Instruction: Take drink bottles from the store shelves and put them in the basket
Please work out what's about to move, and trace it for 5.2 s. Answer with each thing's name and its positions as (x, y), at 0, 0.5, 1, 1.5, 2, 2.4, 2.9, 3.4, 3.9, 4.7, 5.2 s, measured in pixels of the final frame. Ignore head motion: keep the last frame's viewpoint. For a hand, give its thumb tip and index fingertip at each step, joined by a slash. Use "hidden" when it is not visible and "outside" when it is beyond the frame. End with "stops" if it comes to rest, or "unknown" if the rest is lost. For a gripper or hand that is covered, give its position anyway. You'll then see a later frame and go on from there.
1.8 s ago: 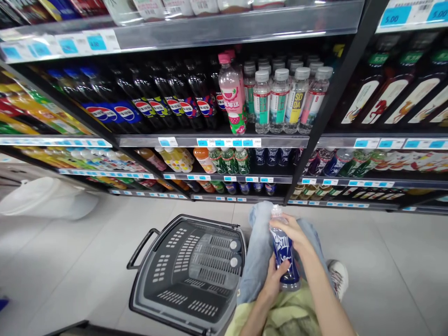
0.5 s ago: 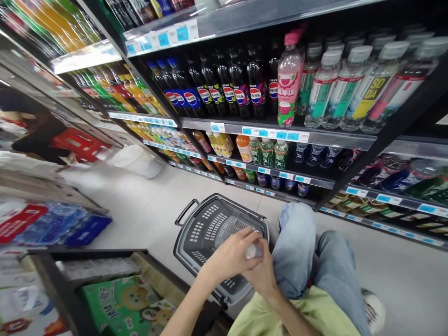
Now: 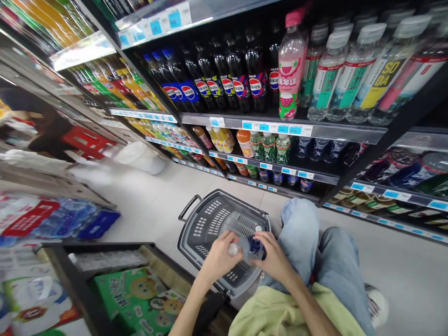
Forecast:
blue-label drink bottle with white cap: (247, 248) (238, 254) (250, 257) (253, 254) stops
green-label drink bottle with white cap: (283, 149) (283, 149) (283, 149) (283, 149) (283, 149) (283, 149) (283, 149) (283, 149) (298, 164) (326, 193) (315, 210)
left hand: (237, 249)/(238, 247) (236, 257)/(235, 253) (249, 260)/(248, 256) (252, 259)/(253, 254) (251, 239)/(254, 237) (299, 240)/(295, 221) (311, 227)/(305, 204) (314, 230)/(310, 206) (313, 224)/(304, 205) (301, 219)/(292, 196) (309, 230)/(301, 210)
right hand: (252, 256)/(251, 239) (277, 236)/(273, 236) (276, 236)/(272, 238) (275, 232)/(271, 235) (274, 233)/(270, 232) (310, 232)/(311, 228) (321, 235)/(323, 231) (285, 155)/(296, 143) unknown

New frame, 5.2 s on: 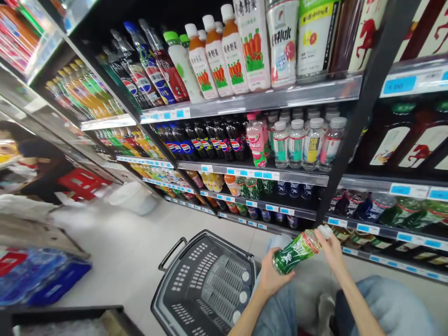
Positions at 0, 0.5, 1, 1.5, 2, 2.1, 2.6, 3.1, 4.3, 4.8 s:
green-label drink bottle with white cap: (298, 250) (296, 246) (296, 247) (290, 247) (295, 248) (296, 248) (297, 251) (299, 250) (304, 249) (288, 246)
left hand: (291, 274)/(282, 251) (290, 271)/(280, 248) (288, 271)/(281, 247) (280, 262)/(274, 251) (283, 268)/(281, 248) (284, 268)/(281, 248) (290, 277)/(286, 251) (293, 279)/(289, 250) (290, 279)/(296, 260) (279, 259)/(272, 245)
right hand: (315, 229)/(313, 229) (317, 224)/(311, 224) (318, 222)/(312, 223) (310, 223)/(308, 224) (314, 223)/(314, 224) (315, 223)/(314, 224) (314, 223)/(315, 221) (314, 222)/(317, 222) (318, 221)/(326, 222) (306, 223)/(309, 220)

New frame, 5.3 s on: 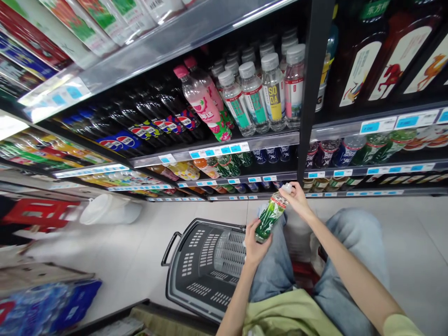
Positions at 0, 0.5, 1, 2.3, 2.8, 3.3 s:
green-label drink bottle with white cap: (271, 216) (270, 222) (269, 223) (259, 237) (252, 245) (241, 262)
left hand: (268, 234)/(260, 221) (265, 240)/(259, 228) (266, 241)/(256, 228) (256, 243)/(257, 225) (251, 243)/(243, 242) (240, 262)/(235, 260)
right hand: (279, 189)/(286, 187) (276, 197)/(278, 192) (278, 198)/(278, 189) (253, 243)/(261, 228) (252, 254)/(244, 236) unknown

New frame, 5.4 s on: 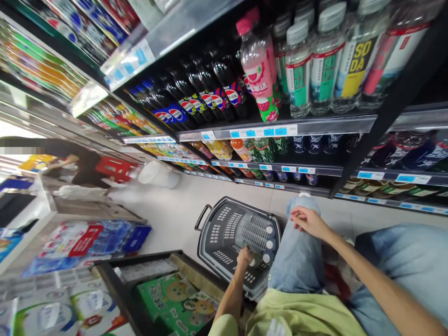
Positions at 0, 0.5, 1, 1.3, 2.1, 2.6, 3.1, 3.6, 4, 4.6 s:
green-label drink bottle with white cap: (262, 150) (262, 150) (269, 147) (268, 152) (318, 196) (319, 202) (303, 225) (300, 222) (301, 222) (308, 222)
left hand: (250, 249)/(251, 247) (251, 173)/(249, 162) (259, 146)/(259, 142) (257, 155)/(261, 150) (292, 168)/(294, 167) (315, 187)/(299, 167) (280, 204)/(295, 203) (283, 203)/(297, 204) (282, 203)/(294, 204) (289, 197)/(292, 194)
right hand: (290, 217)/(291, 216) (291, 219)/(289, 219) (294, 219)/(290, 220) (292, 220)/(288, 221) (297, 209)/(305, 188) (299, 224)/(298, 208) (291, 222)/(301, 229) (291, 223)/(292, 216) (293, 220)/(292, 212) (294, 226)/(293, 203)

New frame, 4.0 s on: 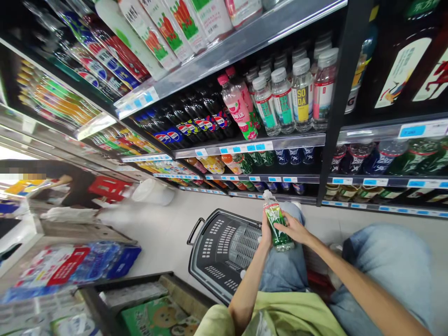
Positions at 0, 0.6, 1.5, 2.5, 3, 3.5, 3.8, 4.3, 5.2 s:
green-label drink bottle with white cap: (277, 223) (282, 223) (284, 225) (289, 223) (289, 234) (291, 233) (289, 229) (291, 236) (289, 227)
left hand: (265, 209)/(277, 210) (271, 203)/(275, 201) (269, 205)/(278, 203) (277, 207)/(278, 206) (274, 210)/(274, 206) (275, 210)/(273, 208) (277, 208)/(274, 208) (273, 210)/(272, 207) (281, 209)/(277, 208)
right hand: (274, 224)/(275, 218) (275, 229)/(276, 210) (279, 235)/(284, 213) (290, 234)/(288, 217) (285, 235)/(284, 233) (282, 239)/(285, 231) (286, 237)/(287, 223) (280, 232)/(282, 235) (288, 238)/(288, 223)

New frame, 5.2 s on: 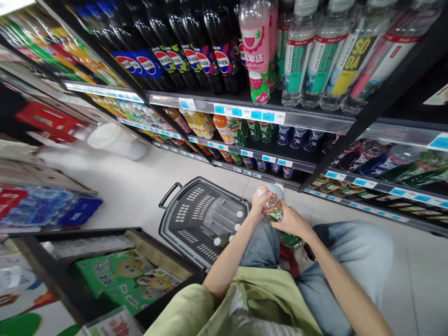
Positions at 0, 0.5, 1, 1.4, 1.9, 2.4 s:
green-label drink bottle with white cap: (278, 214) (280, 225) (278, 227) (278, 219) (282, 224) (277, 243)
left hand: (273, 194)/(267, 192) (269, 194)/(264, 191) (266, 193)/(262, 191) (272, 193)/(266, 192) (273, 193)/(268, 192) (260, 215)/(256, 215)
right hand: (272, 222)/(275, 207) (269, 223)/(269, 217) (265, 217)/(267, 221) (264, 226)/(272, 208) (268, 222)/(270, 210) (263, 244)/(261, 240)

